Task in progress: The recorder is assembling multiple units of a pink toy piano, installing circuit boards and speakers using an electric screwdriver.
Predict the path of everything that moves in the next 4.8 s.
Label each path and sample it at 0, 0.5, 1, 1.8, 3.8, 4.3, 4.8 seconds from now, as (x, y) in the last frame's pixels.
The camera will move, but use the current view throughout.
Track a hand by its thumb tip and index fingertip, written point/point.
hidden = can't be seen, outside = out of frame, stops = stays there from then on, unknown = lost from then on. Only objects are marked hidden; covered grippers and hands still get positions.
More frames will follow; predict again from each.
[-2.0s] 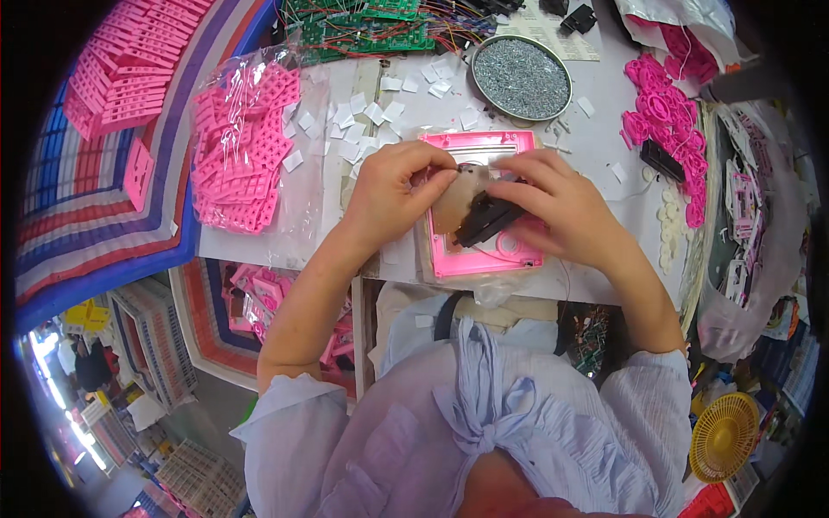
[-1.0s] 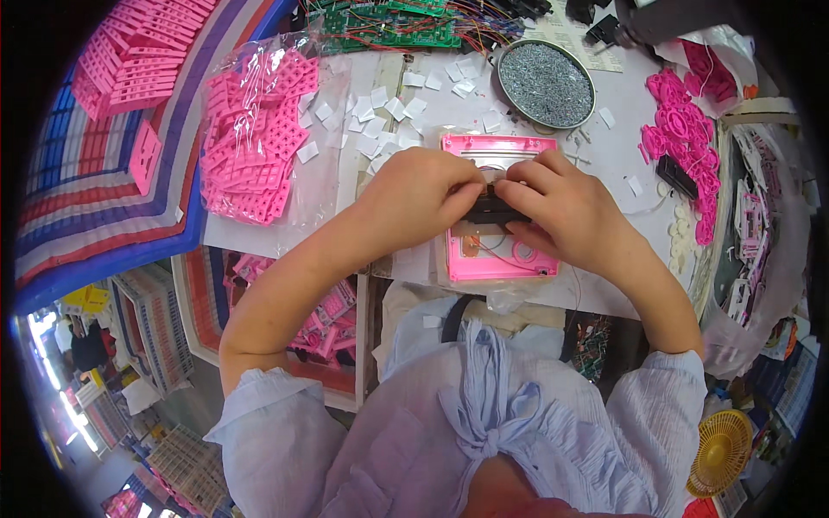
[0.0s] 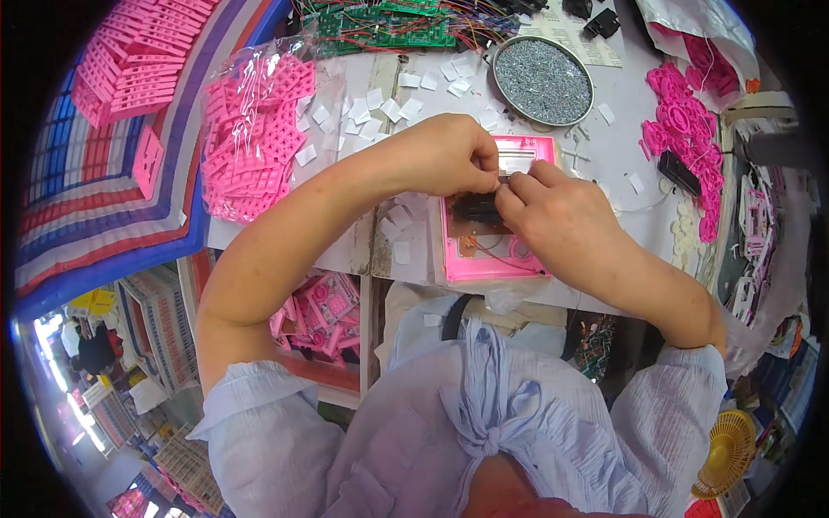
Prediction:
black plastic module with wires: (482, 207) (483, 211) (484, 211) (497, 200) (507, 195) (491, 202) (487, 207)
dark gray electric screwdriver: (785, 149) (785, 149) (759, 120) (703, 74) (710, 214) (649, 190) (622, 208)
left hand: (490, 187)/(480, 186) (490, 186)/(476, 181) (489, 187)/(479, 177) (557, 83)/(551, 76) (483, 226)/(485, 188) stops
right hand: (525, 222)/(515, 198) (527, 230)/(516, 194) (524, 229)/(516, 191) (675, 63)/(646, 12) (628, 211)/(625, 115) (508, 187)/(520, 138) (474, 200)/(482, 161)

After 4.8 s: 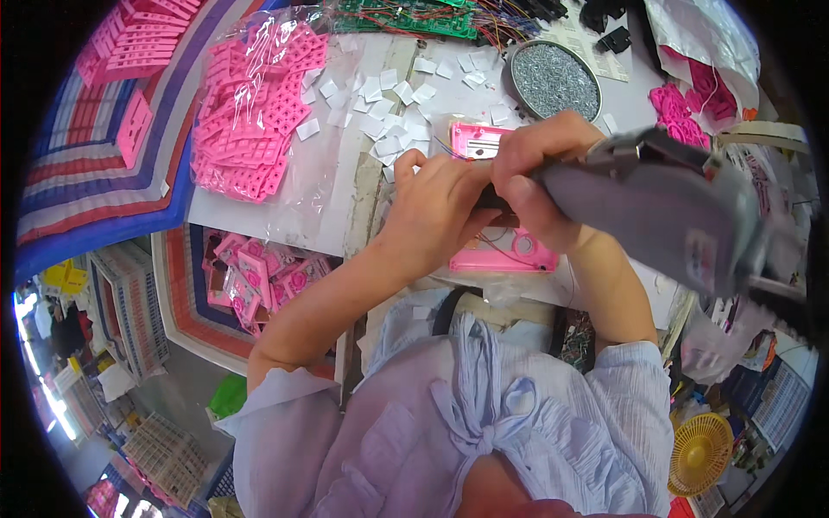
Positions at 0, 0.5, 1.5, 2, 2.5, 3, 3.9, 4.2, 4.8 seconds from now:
black plastic module with wires: (492, 199) (509, 169) (504, 147) (522, 158) (528, 154) (528, 154) (528, 154) (536, 159) (526, 158)
dark gray electric screwdriver: (641, 207) (746, 117) (746, 117) (746, 117) (724, 107) (712, 119) (748, 233) (716, 169) (625, 80)
left hand: (488, 217)/(494, 181) (480, 201)/(467, 144) (483, 210)/(487, 152) (497, 142)/(501, 120) (545, 98)/(543, 91) (552, 98)/(547, 95) (533, 199)/(537, 187) (521, 175)/(528, 158) (515, 171)/(526, 144)
right hand: (498, 186)/(513, 149) (534, 193)/(526, 148) (524, 167)/(520, 139) (616, 138)/(617, 95) (707, 81)/(705, 31) (670, 96)/(679, 60) (699, 221)/(703, 167) (639, 137)/(645, 114) (555, 104)/(557, 79)

